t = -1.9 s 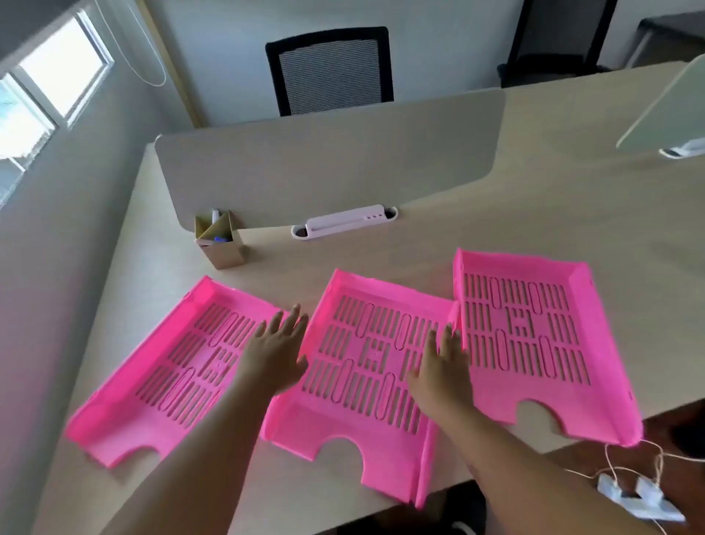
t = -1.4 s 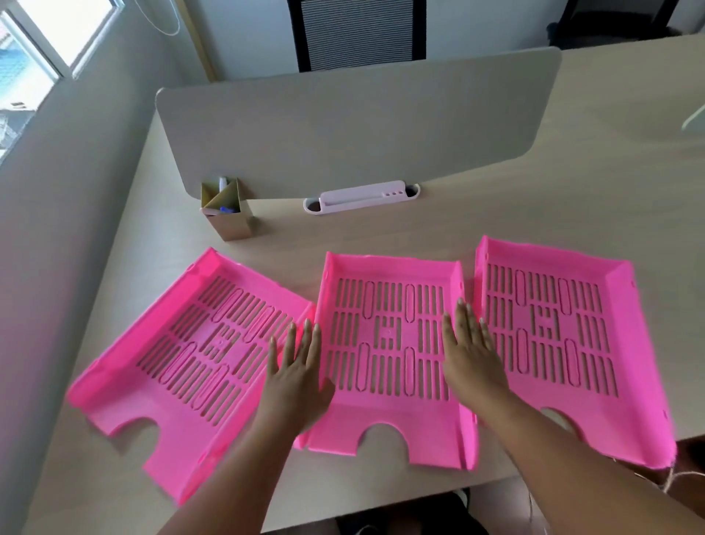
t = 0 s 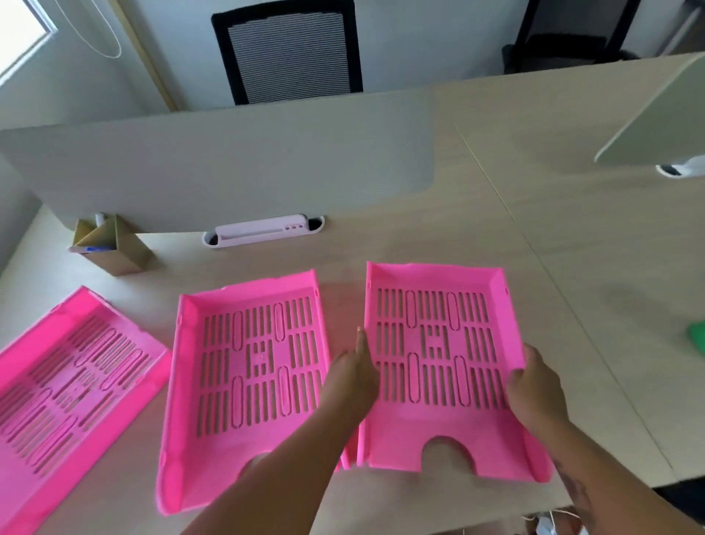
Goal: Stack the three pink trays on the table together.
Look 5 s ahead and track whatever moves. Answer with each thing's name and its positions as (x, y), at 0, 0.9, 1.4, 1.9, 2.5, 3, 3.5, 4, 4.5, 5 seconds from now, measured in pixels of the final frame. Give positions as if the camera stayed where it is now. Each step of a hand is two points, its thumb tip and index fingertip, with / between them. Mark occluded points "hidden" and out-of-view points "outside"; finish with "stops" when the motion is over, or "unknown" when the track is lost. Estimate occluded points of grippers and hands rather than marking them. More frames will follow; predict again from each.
pink plastic paper tray: (61, 403) (61, 403) (61, 403) (61, 403) (62, 407) (1, 389) (193, 340) (245, 350) (248, 342) (245, 336)
pink plastic paper tray: (437, 359) (243, 364) (256, 350) stops
left hand: (365, 360)/(357, 320) (149, 402)/(159, 391) (172, 374)/(191, 389) (57, 386)/(54, 379) outside outside (56, 393)/(52, 414) (131, 394)/(122, 420) (142, 404)/(158, 400) (139, 411)/(173, 395)
right hand: (521, 372)/(521, 349) (321, 347)/(328, 329) (332, 342)/(342, 325) (167, 347)/(185, 308) (92, 430)/(122, 418) (54, 357)/(65, 355) (265, 291)/(271, 282) (320, 305)/(321, 304) (316, 332)/(321, 311) (335, 368)/(331, 364)

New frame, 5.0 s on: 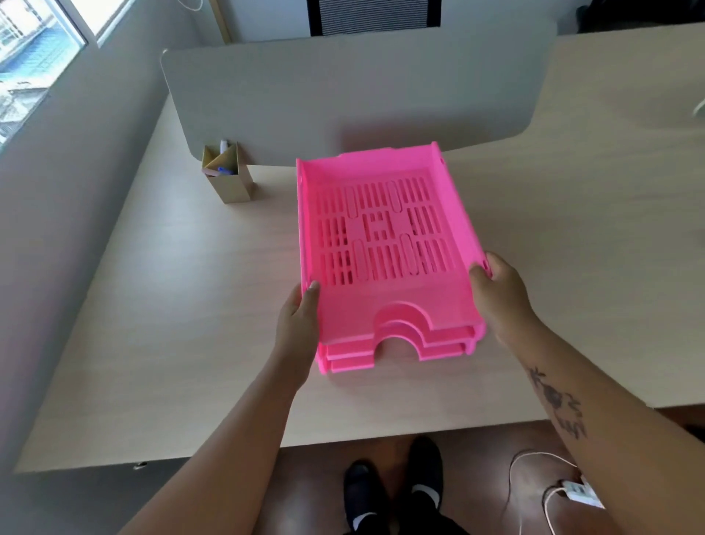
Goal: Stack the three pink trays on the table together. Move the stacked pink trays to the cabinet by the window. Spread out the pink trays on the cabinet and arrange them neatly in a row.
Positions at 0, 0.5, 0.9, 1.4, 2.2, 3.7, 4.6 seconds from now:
pink plastic paper tray: (382, 240) (381, 239) (380, 228) (206, 280) hidden hidden hidden
pink plastic paper tray: (386, 274) (388, 273) (386, 268) (255, 311) hidden hidden hidden
pink plastic paper tray: (384, 258) (386, 256) (384, 248) (234, 289) hidden hidden hidden
left hand: (314, 284)/(332, 279) (331, 325)/(332, 313) (317, 302)/(330, 298) (138, 451)/(175, 406) unknown
right hand: (477, 264)/(464, 266) (463, 297)/(465, 290) (459, 283)/(448, 284) (351, 277)/(329, 270) unknown

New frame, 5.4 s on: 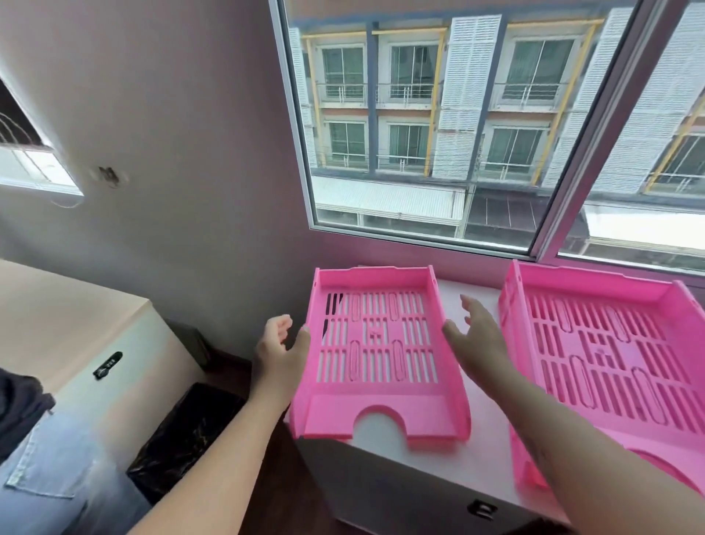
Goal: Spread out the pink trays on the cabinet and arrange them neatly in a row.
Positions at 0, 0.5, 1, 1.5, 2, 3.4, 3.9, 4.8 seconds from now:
pink plastic paper tray: (600, 392) (600, 392) (600, 392) (600, 392) (600, 392) (600, 392) (591, 360) (568, 362)
pink plastic paper tray: (608, 364) (608, 364) (617, 372) outside outside outside outside outside
left hand: (305, 330)/(292, 318) (474, 316)/(462, 297) (538, 362)/(524, 352) (613, 356)/(595, 371) outside outside/(672, 405) (700, 432)/(649, 383) (493, 373)/(445, 343)
right hand: (447, 323)/(462, 296) (601, 318)/(608, 292) outside outside outside outside outside (647, 413)/(679, 380)

